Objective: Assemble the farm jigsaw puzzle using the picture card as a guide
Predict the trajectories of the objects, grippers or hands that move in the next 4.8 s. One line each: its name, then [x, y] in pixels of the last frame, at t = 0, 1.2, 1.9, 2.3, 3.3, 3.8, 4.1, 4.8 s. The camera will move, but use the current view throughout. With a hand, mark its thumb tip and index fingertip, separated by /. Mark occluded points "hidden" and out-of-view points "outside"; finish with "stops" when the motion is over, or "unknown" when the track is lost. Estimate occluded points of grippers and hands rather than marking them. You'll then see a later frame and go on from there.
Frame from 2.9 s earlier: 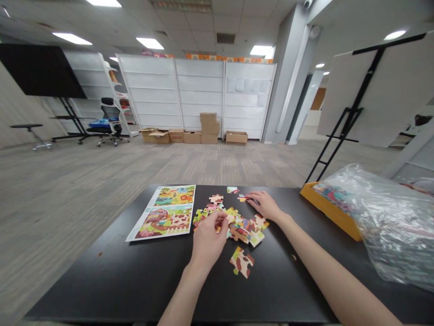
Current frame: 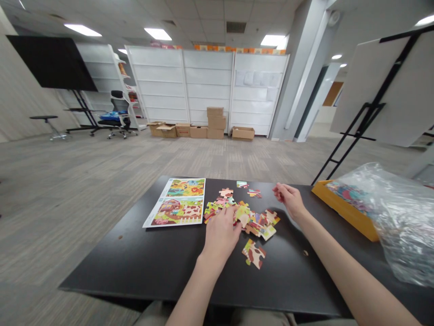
green puzzle piece with cream animal: [243, 214] [249, 213] [250, 219] [224, 214] [191, 248] [188, 245] stops
puzzle piece with red arched roof and sky: hidden hidden hidden hidden [227, 220] [231, 220] [228, 215] [252, 213]
left hand: [237, 222]/[237, 211] [245, 213]/[238, 210] [249, 223]/[247, 214] [221, 214]/[220, 202] [202, 229]/[200, 226] [229, 235]/[231, 219] [228, 230]/[230, 208] [248, 218]/[243, 212]
right hand: [276, 184]/[274, 193] [255, 209]/[252, 206] [252, 211]/[250, 212] [254, 208]/[254, 209] [267, 203]/[268, 207] [266, 207]/[266, 209] [262, 205]/[262, 209] [254, 206]/[252, 209]

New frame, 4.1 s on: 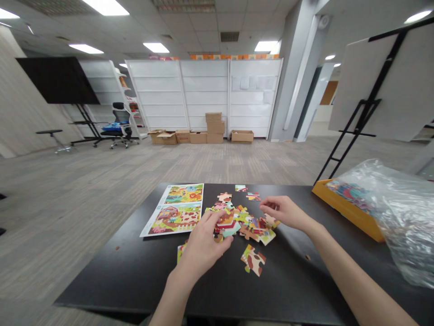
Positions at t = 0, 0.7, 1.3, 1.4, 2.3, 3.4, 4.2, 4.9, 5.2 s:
puzzle piece with red arched roof and sky: [226, 220] [250, 217] [256, 189] [254, 186] [251, 188] stops
left hand: [226, 236]/[227, 213] [245, 223]/[240, 216] [238, 225]/[241, 213] [239, 225]/[241, 215] [236, 225]/[240, 219] [236, 225]/[239, 219] [236, 226]/[239, 224] [238, 227]/[241, 229] [239, 227]/[240, 229]
right hand: [260, 209]/[261, 213] [251, 210]/[250, 212] [256, 185]/[258, 185] [253, 182]/[256, 182] [252, 184]/[253, 184] [257, 196]/[261, 193] [258, 205]/[259, 202] [247, 190]/[246, 187] [247, 190]/[246, 186]

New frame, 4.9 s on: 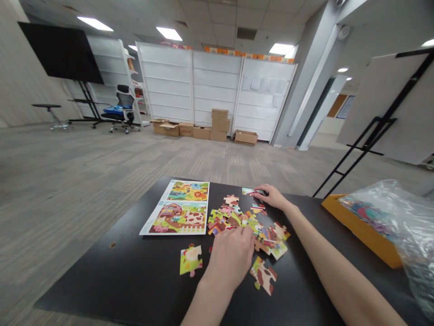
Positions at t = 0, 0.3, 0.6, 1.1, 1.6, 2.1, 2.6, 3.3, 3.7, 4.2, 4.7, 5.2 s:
left hand: [250, 238]/[251, 239] [251, 237]/[251, 239] [251, 238]/[251, 239] [247, 235]/[247, 239] [246, 235]/[246, 239] [247, 237]/[248, 240] [248, 237]/[249, 240] [248, 239]/[249, 241] [248, 239]/[249, 241] [249, 239]/[250, 242] [248, 238]/[249, 241] [216, 218]/[217, 216]
right hand: [255, 195]/[253, 192] [255, 195]/[253, 191] [255, 194]/[253, 193] [261, 206]/[260, 200] [265, 215]/[263, 207] [265, 208]/[263, 200] [263, 208]/[262, 200] [260, 206]/[258, 198] [261, 206]/[258, 200] [260, 204]/[257, 199] [257, 205]/[254, 197] [252, 198]/[250, 194]

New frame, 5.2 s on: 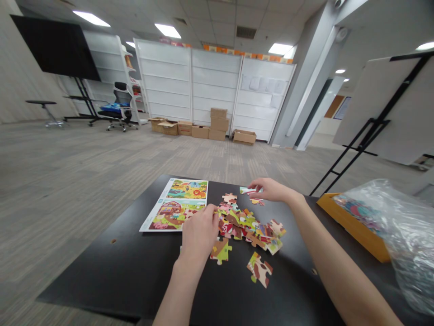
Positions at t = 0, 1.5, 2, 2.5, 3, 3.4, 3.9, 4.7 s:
pink pig puzzle piece: [225, 207] [236, 225] [242, 274] stops
red barn door puzzle piece: [227, 230] [227, 230] [227, 230] [228, 231] [228, 234] [241, 227] [244, 221] [239, 224]
left hand: [214, 215]/[216, 214] [232, 227]/[233, 219] [237, 261]/[236, 258] [230, 236]/[227, 221] [229, 239]/[234, 218] [243, 235]/[246, 211] [241, 219]/[240, 214] [238, 217]/[233, 214]
right hand: [249, 196]/[248, 192] [263, 211]/[261, 211] [252, 220]/[252, 220] [248, 233]/[242, 219] [247, 232]/[242, 222] [249, 223]/[249, 222] [251, 226]/[250, 216] [246, 238]/[241, 219]

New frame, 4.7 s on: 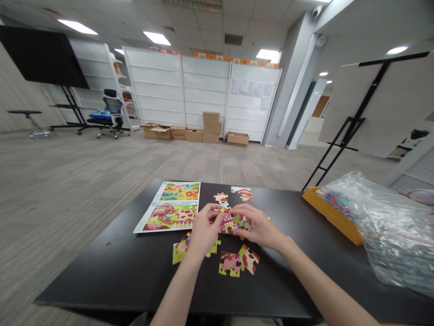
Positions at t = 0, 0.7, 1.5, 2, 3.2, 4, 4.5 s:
red barn door puzzle piece: [227, 219] [235, 205] [237, 196] stops
left hand: [225, 213]/[222, 211] [221, 216]/[223, 211] [220, 218]/[223, 211] [221, 220]/[224, 213] [224, 222]/[227, 221] stops
right hand: [234, 231]/[229, 214] [242, 215]/[240, 208] [239, 201]/[239, 197] stops

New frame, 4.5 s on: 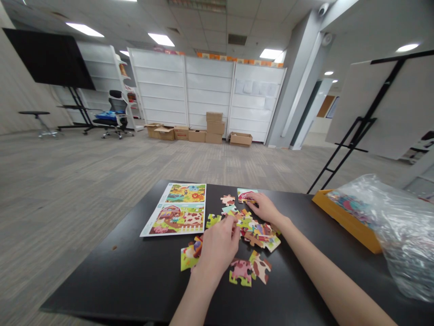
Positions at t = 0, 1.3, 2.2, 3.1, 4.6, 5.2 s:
puzzle piece with purple and teal figure: [259, 229] [264, 230] [252, 222] [266, 213] [246, 207] [245, 206]
left hand: [235, 227]/[237, 227] [230, 222]/[233, 222] [243, 221]/[240, 220] [260, 247]/[255, 223] [257, 247]/[251, 236] [257, 248]/[251, 234]
right hand: [247, 202]/[245, 197] [267, 242]/[264, 227] [263, 236]/[252, 211] [270, 222]/[267, 209] [248, 212]/[245, 204] [248, 211]/[243, 202]

